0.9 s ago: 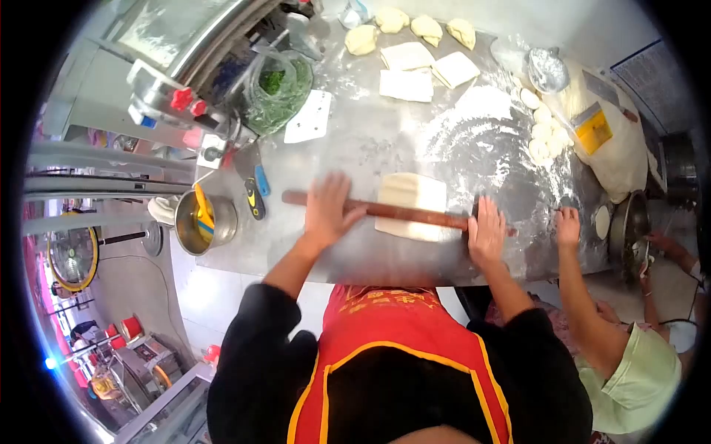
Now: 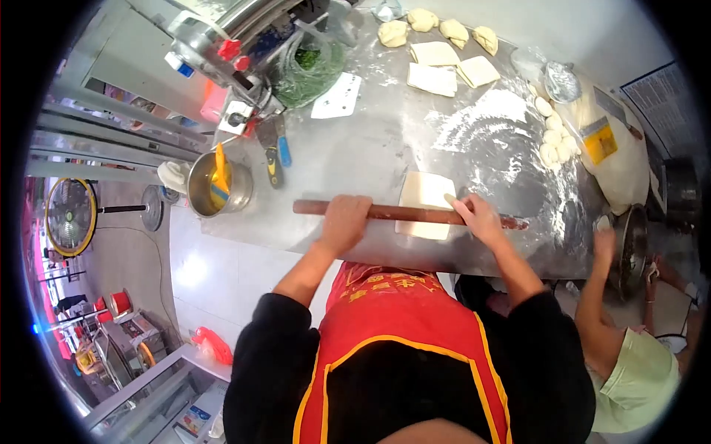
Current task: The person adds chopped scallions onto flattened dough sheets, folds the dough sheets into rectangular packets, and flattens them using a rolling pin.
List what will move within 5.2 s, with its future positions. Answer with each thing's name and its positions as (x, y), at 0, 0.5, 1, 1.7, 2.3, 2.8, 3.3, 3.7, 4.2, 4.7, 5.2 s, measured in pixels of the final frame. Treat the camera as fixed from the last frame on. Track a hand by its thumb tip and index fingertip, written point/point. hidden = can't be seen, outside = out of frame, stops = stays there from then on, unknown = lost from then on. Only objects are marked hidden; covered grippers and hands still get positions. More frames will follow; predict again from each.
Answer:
long wooden rolling pin: (409, 214) (421, 188) (423, 177) (421, 219) (429, 210) (419, 235) (420, 221) (409, 229) (413, 233) (421, 205) (427, 198)
rectangular dough sheet: (425, 203) (441, 187) (441, 187) (441, 187) (441, 187) (441, 187) (441, 187) (428, 187) (419, 199) (434, 191) (434, 191)
left hand: (364, 217)/(367, 207) (380, 171)/(375, 147) (382, 155)/(374, 129) (374, 217)/(369, 187) (375, 199)/(369, 172) (371, 227)/(364, 200) (377, 221)/(377, 194) (372, 239)/(376, 224) (368, 245)/(370, 232) (376, 200)/(370, 172) (380, 196)/(370, 163)
right hand: (453, 208)/(463, 206) (484, 189)/(498, 172) (485, 175)/(496, 158) (474, 237)/(495, 218) (479, 223)/(494, 205) (467, 262)/(488, 241) (473, 239)/(492, 219) (415, 167)/(414, 152) (449, 188)/(455, 186) (478, 215)/(493, 196) (481, 213)/(494, 190)

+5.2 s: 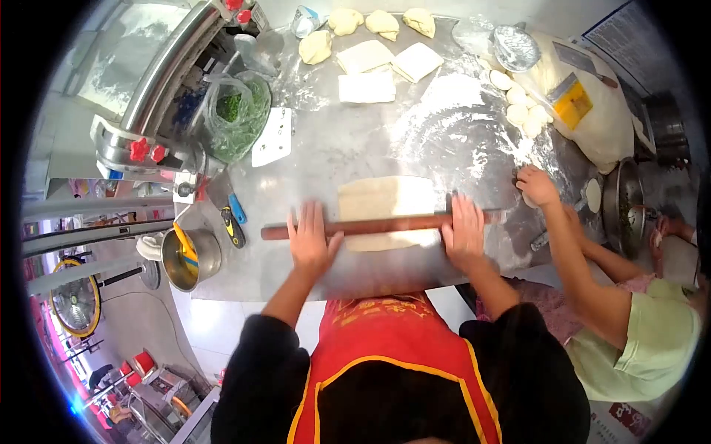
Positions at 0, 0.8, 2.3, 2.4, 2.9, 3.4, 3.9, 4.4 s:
long wooden rolling pin: (384, 225) (387, 260) (409, 259) (402, 262) (361, 265) (402, 266) (398, 261) (368, 268)
left hand: (337, 234)/(317, 204) (365, 249)/(379, 231) (452, 232)/(458, 206) (443, 241)/(452, 211) (358, 245)/(368, 216) (430, 235)/(443, 217) (401, 234)/(420, 214) (360, 263)/(375, 234)
right hand: (448, 225)/(456, 198) (423, 334)/(429, 331) (411, 347)/(419, 350) (402, 351)/(412, 353) (375, 349)/(385, 346) (402, 344)/(412, 341) (400, 346)/(410, 344) (390, 343)/(397, 342)

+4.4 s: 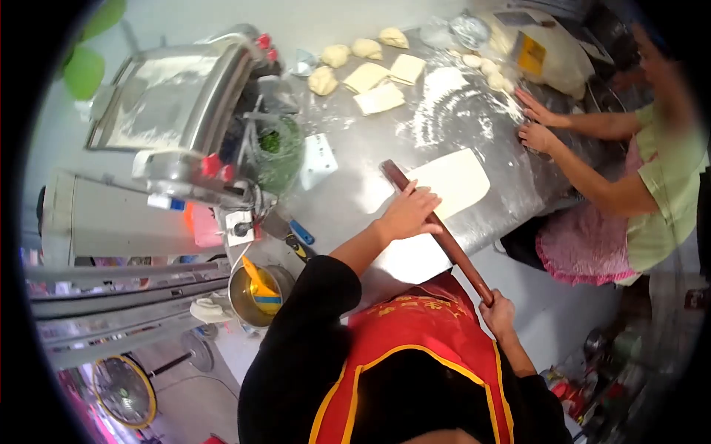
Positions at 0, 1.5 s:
long wooden rolling pin: (442, 235) (356, 202)
left hand: (437, 229)/(439, 200) (409, 204)/(397, 210)
right hand: (484, 302)/(490, 298) (462, 173)/(464, 167)

